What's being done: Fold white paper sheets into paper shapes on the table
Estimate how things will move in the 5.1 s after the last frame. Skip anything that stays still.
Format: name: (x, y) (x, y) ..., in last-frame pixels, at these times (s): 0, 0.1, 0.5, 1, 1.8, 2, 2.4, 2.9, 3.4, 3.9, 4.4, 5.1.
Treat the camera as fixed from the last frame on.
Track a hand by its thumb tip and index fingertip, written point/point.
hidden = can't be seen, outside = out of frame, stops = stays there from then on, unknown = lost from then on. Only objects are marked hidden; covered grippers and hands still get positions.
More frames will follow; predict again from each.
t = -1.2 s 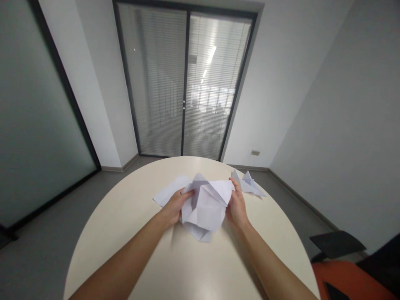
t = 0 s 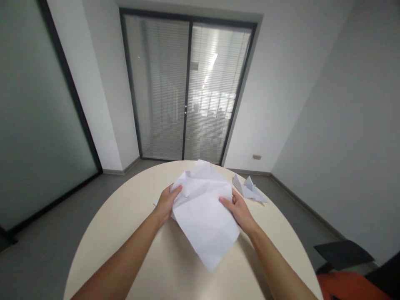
white folded paper sheet: (205, 213) (202, 210) (195, 210) (194, 206) stops
white folded paper boat: (244, 189) (244, 189) (244, 189) (241, 185) (181, 189) (183, 192) (190, 194) (195, 193) (193, 193) (189, 185) (191, 193) (193, 200)
left hand: (185, 187)/(184, 186) (179, 185)/(178, 184) (169, 197)/(170, 190) (193, 212)/(195, 203) (178, 190)/(172, 183) (176, 191)/(174, 186) (178, 194)/(174, 186) (180, 190)/(180, 190) (177, 187)/(180, 190) (169, 187)/(175, 186) (173, 185)/(181, 187) (178, 187)/(183, 186)
right hand: (220, 198)/(220, 189) (219, 197)/(221, 186) (220, 200)/(224, 188) (241, 193)/(242, 183) (194, 205)/(185, 202) (198, 204)/(193, 203) (205, 196)/(209, 199) (216, 191)/(218, 194) (208, 197)/(207, 198) (213, 193)/(214, 200) (207, 199)/(208, 191) (212, 191)/(208, 193)

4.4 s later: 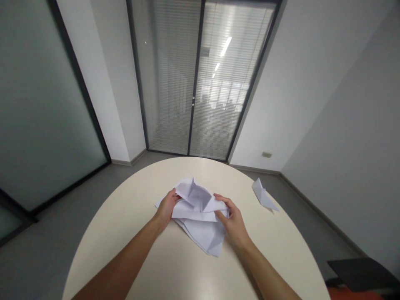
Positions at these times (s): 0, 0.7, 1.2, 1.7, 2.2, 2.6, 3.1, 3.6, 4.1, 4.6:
white folded paper boat: (198, 203) (199, 213) (196, 222) (204, 255) stops
white folded paper boat: (264, 196) (264, 196) (264, 196) (264, 196) (257, 191) (192, 199) (198, 209) (198, 209) (201, 213) (205, 215)
left hand: (178, 190)/(186, 192) (183, 193)/(189, 192) (170, 188)/(164, 181) (167, 192)/(158, 178) (199, 216)/(201, 210) (195, 199)/(190, 187) (193, 198)/(193, 196) (186, 196)/(181, 188) (187, 201)/(186, 195) (186, 197)/(188, 196)
right hand: (215, 210)/(216, 200) (221, 204)/(216, 203) (227, 206)/(222, 202) (228, 196)/(226, 189) (258, 199)/(258, 194) (211, 205)/(205, 206) (212, 216)/(206, 204) (218, 207)/(219, 202) (222, 213)/(226, 214) (233, 214)/(235, 224)

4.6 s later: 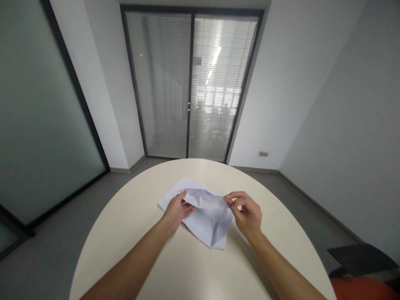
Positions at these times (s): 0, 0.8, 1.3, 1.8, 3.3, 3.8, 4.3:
white folded paper boat: (204, 201) (202, 201) (202, 202) (203, 204) (212, 202) (201, 212) (208, 206)
left hand: (187, 192)/(188, 192) (192, 191)/(193, 191) (191, 191)/(192, 188) (186, 198)/(190, 184) (185, 195)/(191, 187) unknown
right hand: (229, 200)/(232, 210) (211, 208)/(211, 207) (205, 220)/(200, 218) (218, 209)/(210, 203) (236, 186)/(235, 188) (228, 192)/(214, 198) (227, 194)/(220, 190)

